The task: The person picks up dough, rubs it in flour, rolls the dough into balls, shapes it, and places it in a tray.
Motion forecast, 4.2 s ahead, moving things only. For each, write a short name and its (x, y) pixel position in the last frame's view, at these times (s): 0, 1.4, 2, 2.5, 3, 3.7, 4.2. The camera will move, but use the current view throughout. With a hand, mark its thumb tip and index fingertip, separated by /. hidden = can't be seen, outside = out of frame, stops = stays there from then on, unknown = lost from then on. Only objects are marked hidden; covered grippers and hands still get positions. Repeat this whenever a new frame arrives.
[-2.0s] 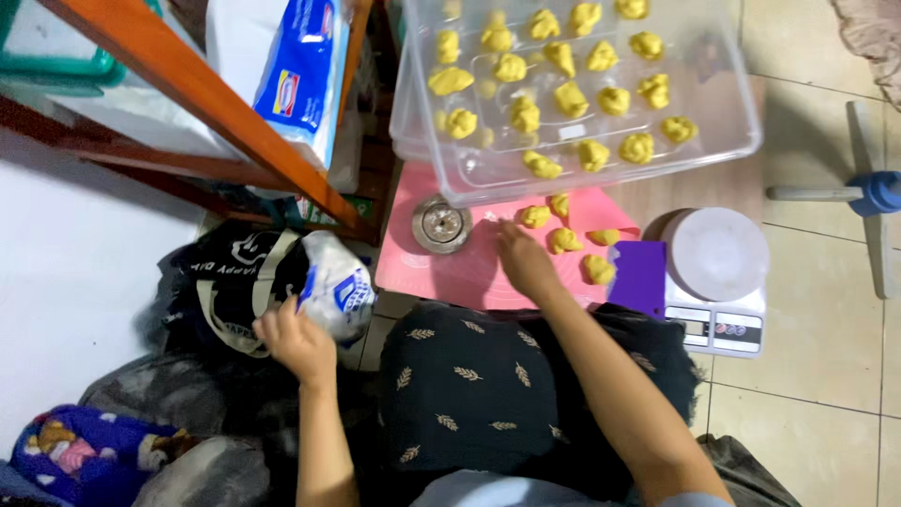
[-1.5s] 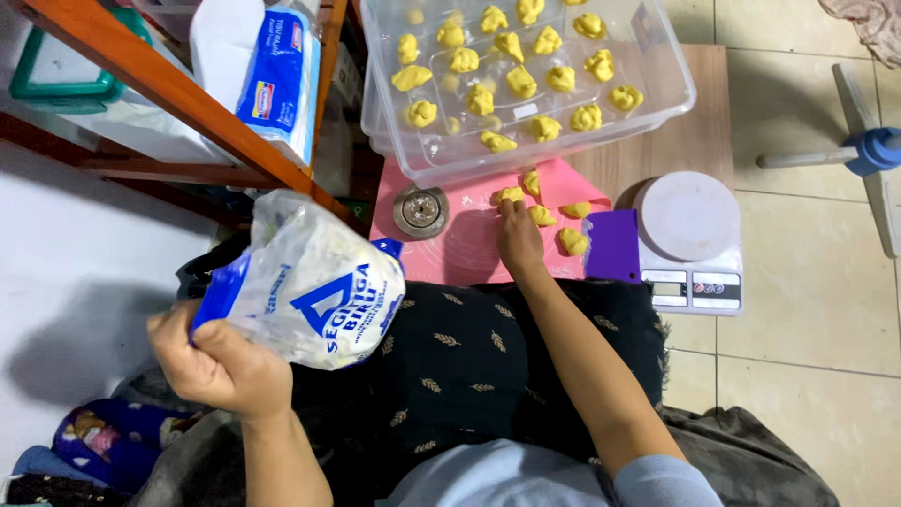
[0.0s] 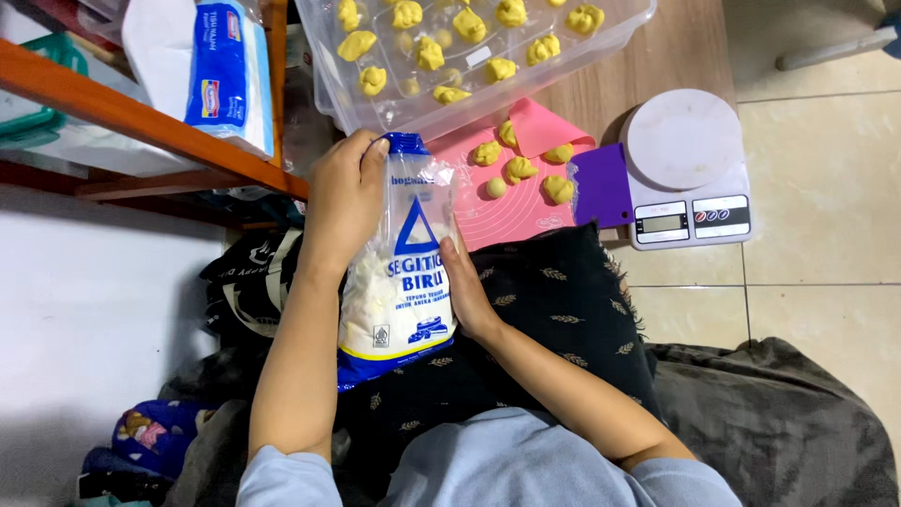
left hand: (380, 139)/(387, 154) (424, 134)/(419, 148) (420, 140)/(415, 151) (418, 148)/(414, 153) (418, 149)/(412, 157) (420, 144)/(412, 156) (412, 145)/(405, 157)
right hand: (426, 253)/(428, 221) (452, 214)/(417, 250) (449, 219)/(410, 254) stops

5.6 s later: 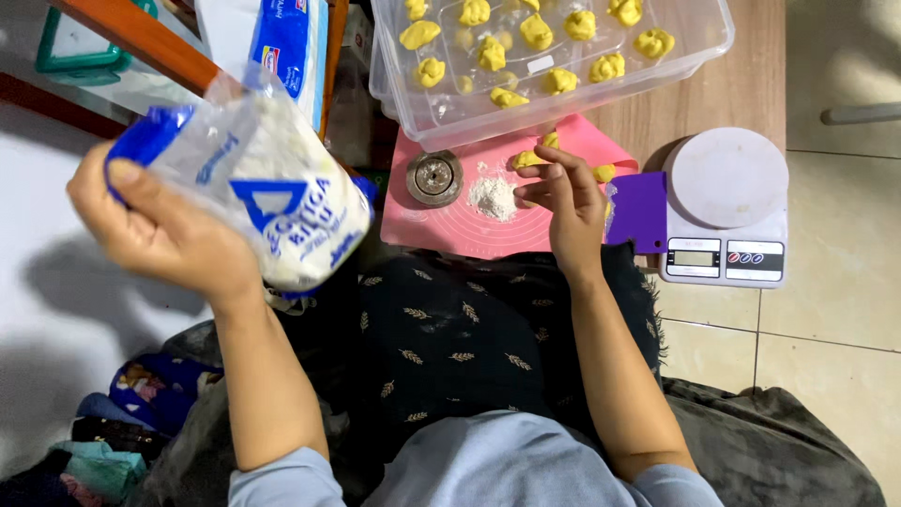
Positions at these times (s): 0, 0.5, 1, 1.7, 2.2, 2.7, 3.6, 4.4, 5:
blue and white flour bag: (260, 190) (337, 138) (359, 139) (370, 138) (358, 144) (368, 141) (369, 150) (354, 150) (354, 150)
yellow dough ball: (533, 199) (533, 199) (533, 199) (533, 199) (533, 199) (533, 199) (533, 199) (533, 199) (546, 184)
round metal tin: (434, 177) (434, 177) (434, 177) (434, 177) (434, 177) (428, 181) (447, 169) (453, 165) (458, 161)
left hand: (111, 175)/(123, 153) (254, 104)/(254, 90) (299, 102)/(302, 90) (314, 97)/(315, 88) (298, 104)/(302, 98) (303, 113)/(311, 102) (300, 108)/(300, 97) (468, 85)/(461, 56) (504, 87)/(518, 72)
right hand: (554, 166)/(539, 151) (514, 180)/(501, 165) (509, 183)/(495, 169) (507, 183)/(490, 171) (499, 184)/(484, 174) (419, 222)/(423, 151) (438, 195)/(464, 157) (548, 183)/(543, 173) (540, 188)/(542, 170)

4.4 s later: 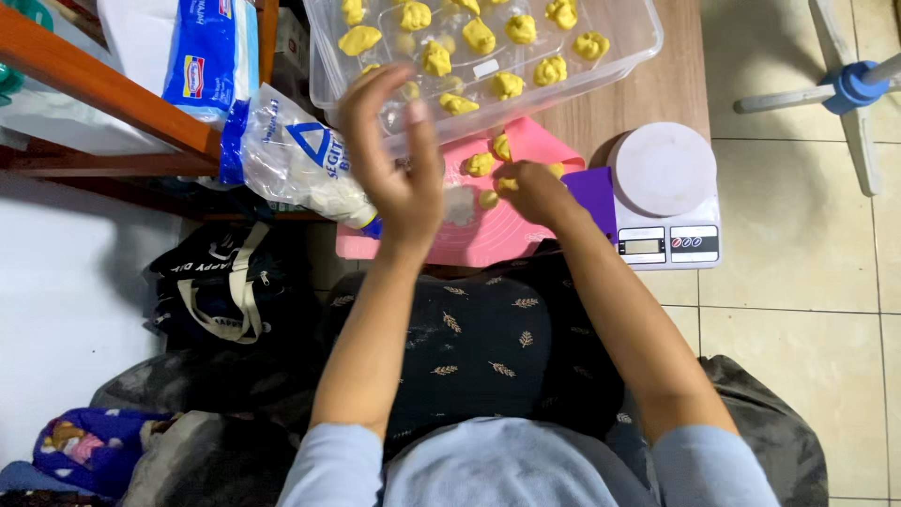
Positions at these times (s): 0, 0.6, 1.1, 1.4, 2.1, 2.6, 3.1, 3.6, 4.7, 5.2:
yellow dough ball: (487, 200) (497, 189) (507, 100) (520, 94) (449, 185) (443, 203) (389, 136) (354, 112) (307, 93) (307, 93)
yellow dough piece: (372, 82) (372, 82) (372, 82) (372, 82) (372, 82) (372, 82) (372, 82) (372, 82) (379, 32) hidden
left hand: (418, 102)/(409, 73) (453, 100)/(466, 85) (485, 74)/(520, 64) (505, 88)/(520, 55) (301, 76)/(331, 46) (299, 72)/(327, 47) (232, 95)/(253, 66) (244, 86)/(264, 62) (288, 63)/(298, 19) (438, 99)/(520, 67)
right hand: (500, 188)/(494, 179) (493, 194)/(494, 175) (534, 107)/(518, 90) (546, 96)/(536, 86) (453, 187)/(451, 177) (455, 207)/(447, 205) (432, 154)/(427, 135) (381, 129)/(376, 118) (390, 31)/outside (477, 142)/(460, 131)

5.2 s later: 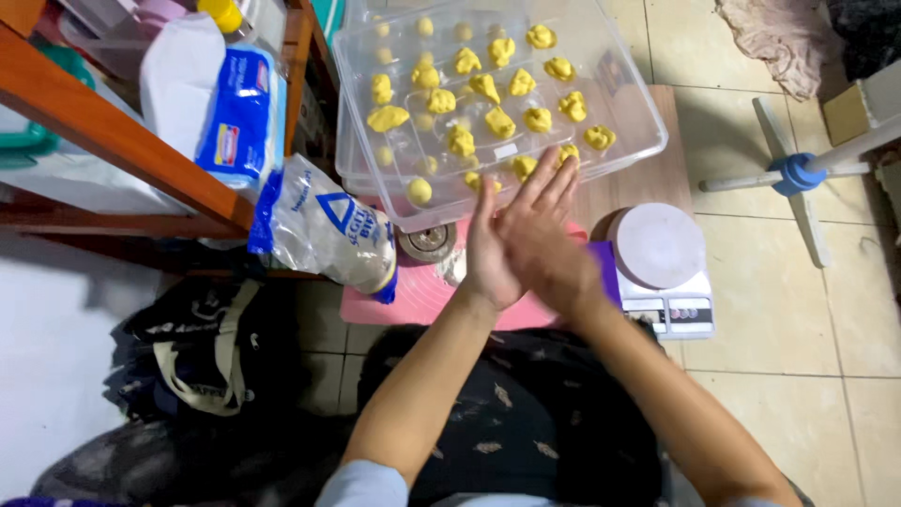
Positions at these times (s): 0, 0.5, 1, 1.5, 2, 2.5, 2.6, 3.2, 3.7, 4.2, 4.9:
yellow dough piece: hidden hidden hidden hidden (489, 224) (525, 250) (527, 251) (505, 227) hidden hidden hidden
clear plastic dough tray: (497, 106) (497, 106) (497, 106) (497, 106) (497, 106) (482, 96) (479, 95) (470, 80) stops
left hand: (478, 173)/(553, 149) (486, 162)/(559, 146) (524, 177)/(601, 171) (483, 176)/(555, 147) (458, 148)/(516, 118) (516, 168)/(585, 159) (522, 168)/(588, 161) (480, 155)/(534, 126) (519, 173)/(603, 164) (538, 186)/(589, 184) (558, 166)/(624, 183)
right hand: (521, 217)/(504, 206) (464, 254)/(464, 235) (491, 233)/(493, 217) (504, 226)/(504, 212) (568, 165)/(571, 96) (502, 191)/(500, 167) (500, 196)/(502, 180) (645, 113)/(633, 88) (516, 219)/(510, 185) (540, 205)/(545, 195) (504, 236)/(514, 215)

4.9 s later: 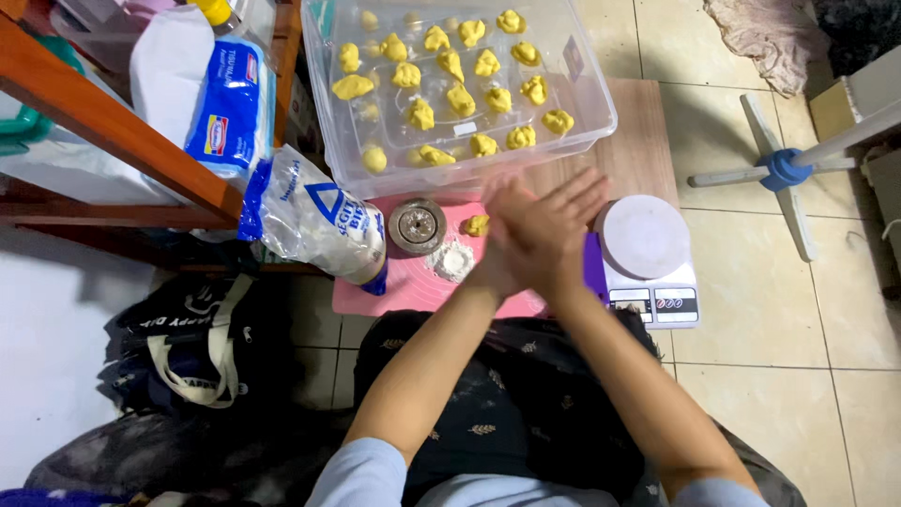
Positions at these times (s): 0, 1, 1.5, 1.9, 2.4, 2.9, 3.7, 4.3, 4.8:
yellow dough piece: hidden hidden hidden hidden hidden (522, 221) (504, 241) (521, 223) (536, 209)
left hand: (540, 160)/(601, 175) (452, 160)/(514, 128) (460, 158)/(522, 136) (467, 150)/(530, 128) (485, 165)/(547, 143) (477, 163)/(542, 144) (478, 163)/(545, 143) (478, 153)/(540, 134) (489, 165)/(549, 146)
right hand: (490, 229)/(500, 209) (466, 253)/(475, 223) (493, 198)/(504, 178) (462, 245)/(476, 216) (499, 205)/(527, 169) (506, 230)/(520, 201) (469, 251)/(487, 211) (466, 233)/(484, 198) (510, 201)/(529, 166)

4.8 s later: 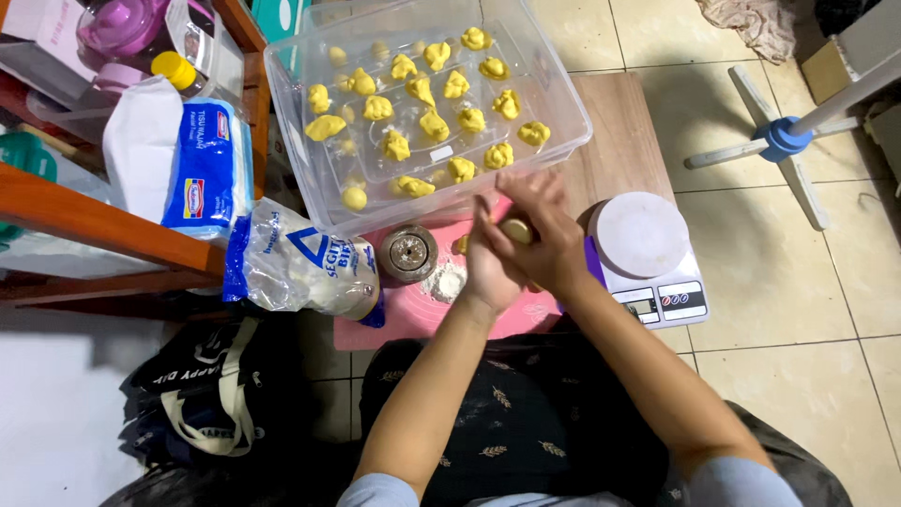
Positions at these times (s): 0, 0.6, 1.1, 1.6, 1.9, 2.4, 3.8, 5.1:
yellow dough piece: (515, 231) (512, 237) (492, 267) (511, 236) (513, 230) (492, 259) (512, 232) (506, 238)
left hand: (462, 194)/(521, 165) (466, 174)/(522, 173) (462, 194)/(525, 158) (486, 181)/(552, 179) (443, 199)/(503, 167) (438, 193)/(501, 160) (446, 191)/(508, 160) (499, 193)/(560, 176)
right hand: (488, 227)/(501, 191) (481, 236)/(492, 204) (457, 279)/(460, 251) (474, 233)/(488, 194) (476, 228)/(489, 192) (469, 277)/(478, 235) (478, 229)/(487, 195) (466, 255)/(475, 228)

